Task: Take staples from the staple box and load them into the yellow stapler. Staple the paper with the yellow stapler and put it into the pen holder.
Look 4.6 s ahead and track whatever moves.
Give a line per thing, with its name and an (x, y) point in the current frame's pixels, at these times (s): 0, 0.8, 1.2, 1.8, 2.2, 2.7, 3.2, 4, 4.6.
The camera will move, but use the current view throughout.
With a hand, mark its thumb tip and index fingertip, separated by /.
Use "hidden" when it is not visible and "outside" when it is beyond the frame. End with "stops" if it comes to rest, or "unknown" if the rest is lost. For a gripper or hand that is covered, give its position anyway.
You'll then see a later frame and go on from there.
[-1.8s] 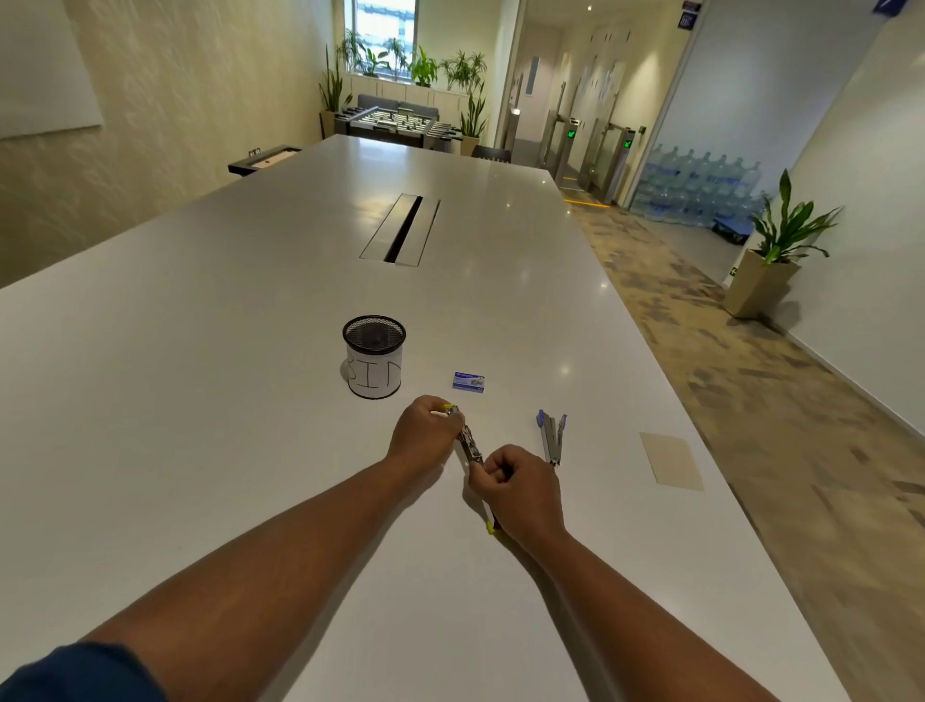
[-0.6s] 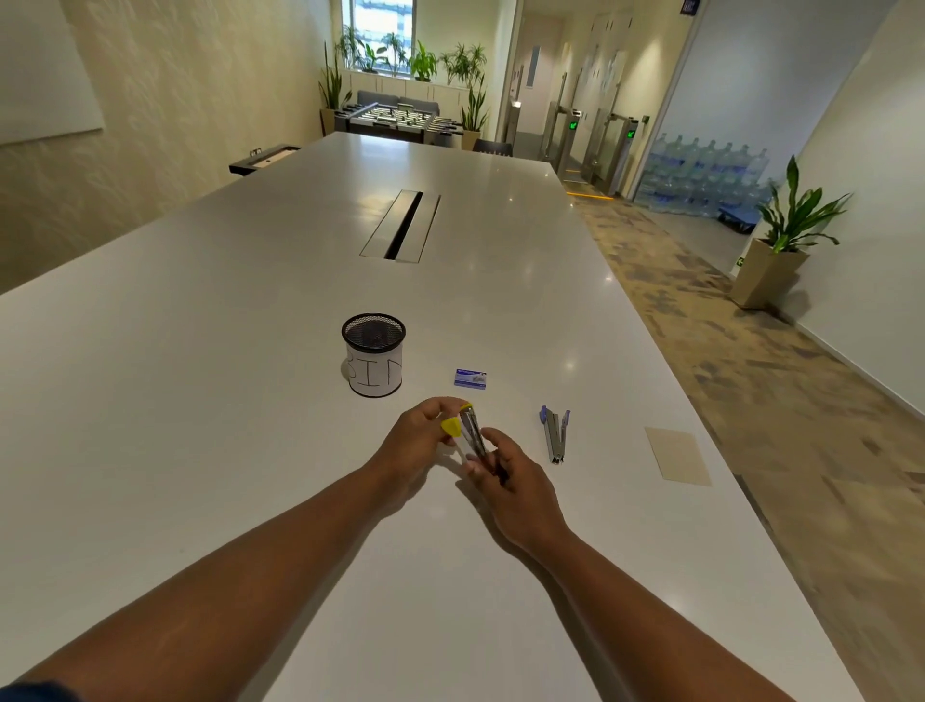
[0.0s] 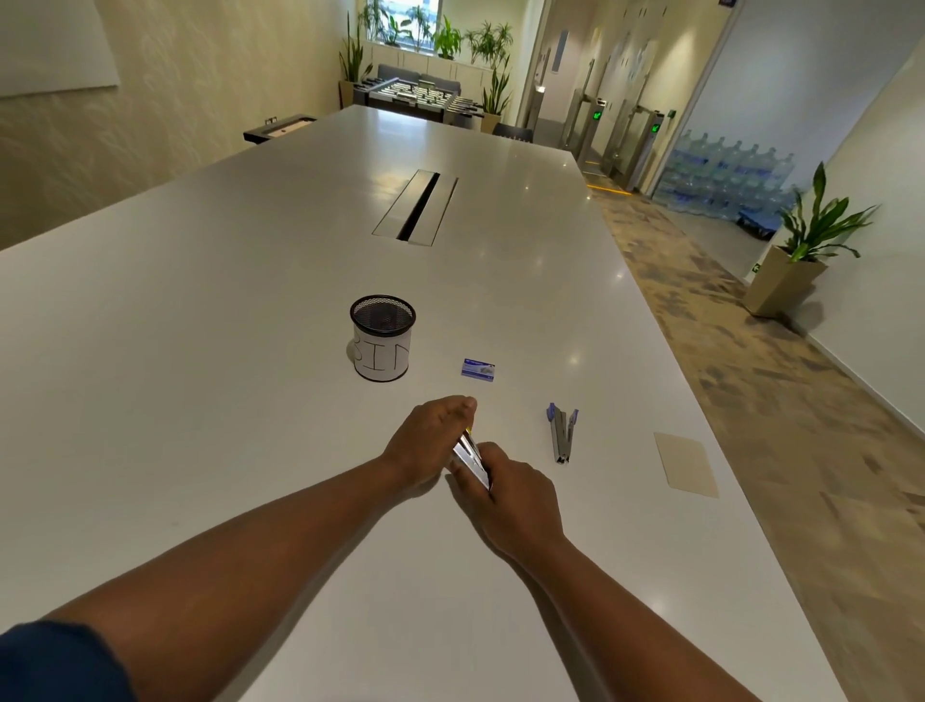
yellow stapler: (471, 457) (471, 460) (475, 456) (641, 451) (728, 468) (693, 469) (700, 453) (563, 413) (539, 424)
beige paper: (687, 465) (687, 465) (687, 465) (687, 465) (687, 465) (686, 450) (671, 444) (510, 415) (485, 433)
left hand: (474, 400)/(463, 433) (471, 396)/(460, 439) (466, 393)/(471, 434) (588, 418)/(594, 421) (672, 471)/(655, 426) (685, 488)/(667, 436) (661, 443)/(668, 412) (500, 395)/(498, 393) (476, 418)/(483, 405)
right hand: (460, 461)/(475, 468) (460, 464)/(481, 485) (459, 460)/(472, 462) (624, 466)/(636, 469) (722, 479)/(714, 484) (700, 490)/(693, 477) (685, 450)/(677, 451) (531, 406)/(516, 407) (508, 417)/(504, 419)

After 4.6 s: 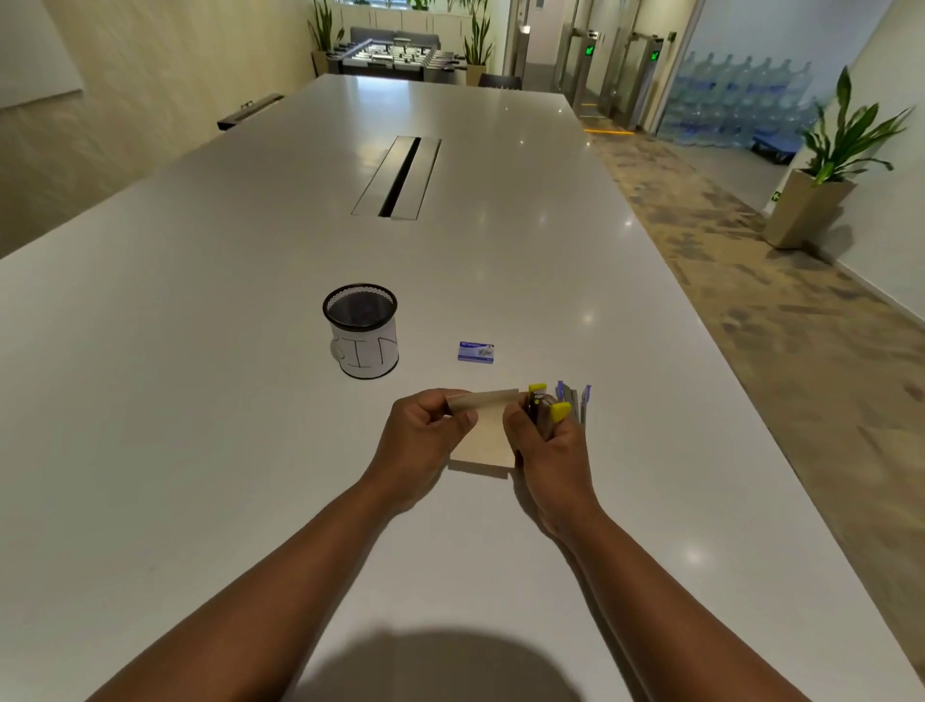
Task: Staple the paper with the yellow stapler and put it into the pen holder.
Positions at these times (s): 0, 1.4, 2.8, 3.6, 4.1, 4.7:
yellow stapler: (543, 411) (535, 419) (545, 418) (545, 416) (549, 415) (564, 415)
beige paper: (484, 427) (476, 444) (495, 453) (485, 449) (487, 449) (497, 449)
left hand: (472, 412)/(479, 395) (479, 408)/(483, 400) (485, 416)/(480, 425) (479, 421)/(472, 407) (484, 421)/(478, 410) (490, 406)/(478, 440)
right hand: (508, 407)/(504, 408) (501, 422)/(494, 418) (504, 417)/(507, 429) (497, 421)/(500, 414) (501, 422)/(506, 424) (512, 421)/(516, 425)

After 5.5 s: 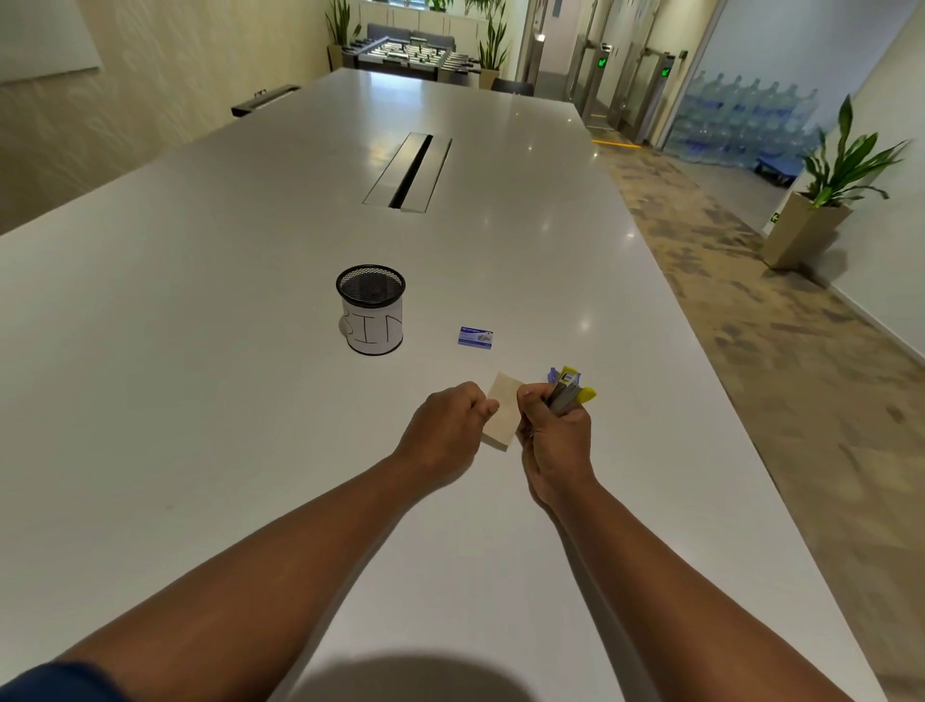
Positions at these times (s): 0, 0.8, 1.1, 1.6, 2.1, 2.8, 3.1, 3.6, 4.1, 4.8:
yellow stapler: (567, 395) (522, 386) (507, 386) (511, 389) (500, 391) (501, 391) (505, 395) (500, 399) (508, 389) (501, 383)
beige paper: (502, 410) (476, 389) (485, 333) (494, 321) (502, 342) (501, 345) (504, 350) (497, 354) (485, 337) (480, 342)
left hand: (489, 397)/(477, 421) (493, 341)/(491, 371) (471, 330)/(475, 329) (468, 315)/(465, 311) (478, 330)/(479, 326) (480, 335)/(481, 329) (480, 338)/(483, 334) (477, 343)/(478, 339) (462, 326)/(463, 321) (460, 330)/(460, 325)
right hand: (521, 390)/(524, 396) (506, 390)/(503, 388) (478, 381)/(488, 379) (496, 358)/(493, 356) (487, 357)/(483, 348) (489, 354)/(484, 353) (492, 355)/(487, 352) (485, 364)/(483, 355) (486, 395)/(501, 381) (486, 380)/(515, 386)

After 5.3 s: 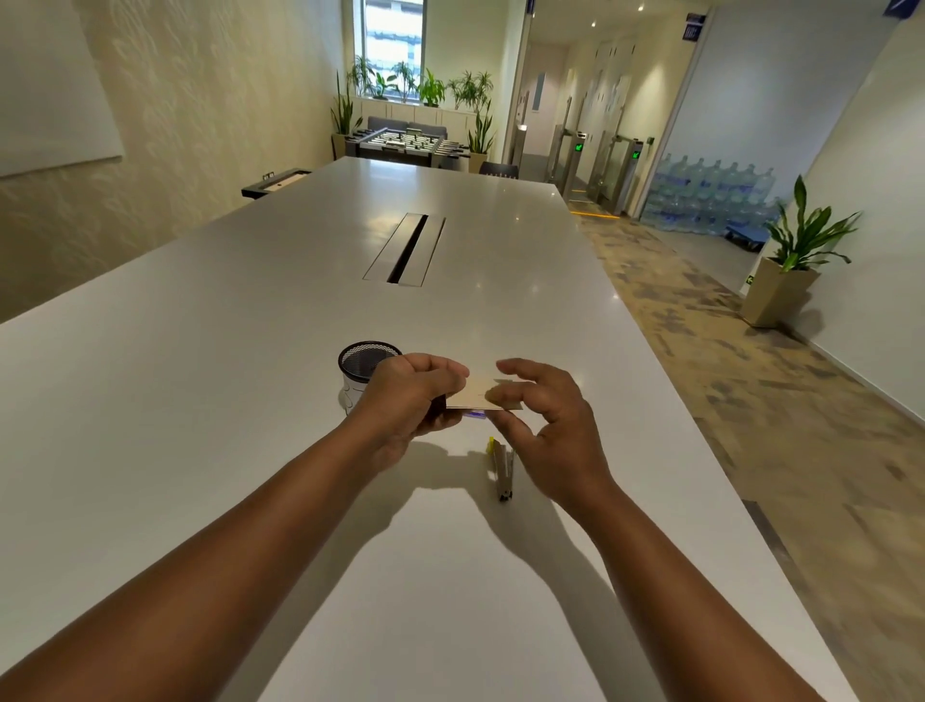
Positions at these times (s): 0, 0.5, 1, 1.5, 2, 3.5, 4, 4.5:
beige paper: (478, 395) (493, 400) (488, 399) (489, 403) (489, 420) (489, 421) (454, 384) (374, 356)
left hand: (459, 381)/(466, 376) (472, 375)/(478, 369) (471, 385)/(473, 373) (469, 389)/(472, 387) (485, 404)/(481, 404) (467, 440)/(476, 405) (428, 457)/(433, 437) (436, 463)/(430, 453)
right hand: (494, 411)/(493, 386) (501, 394)/(498, 380) (515, 392)/(506, 387) (514, 394)/(504, 395) (504, 411)/(498, 408) (511, 431)/(513, 392) (487, 386)/(471, 379) (395, 354)/(384, 359)

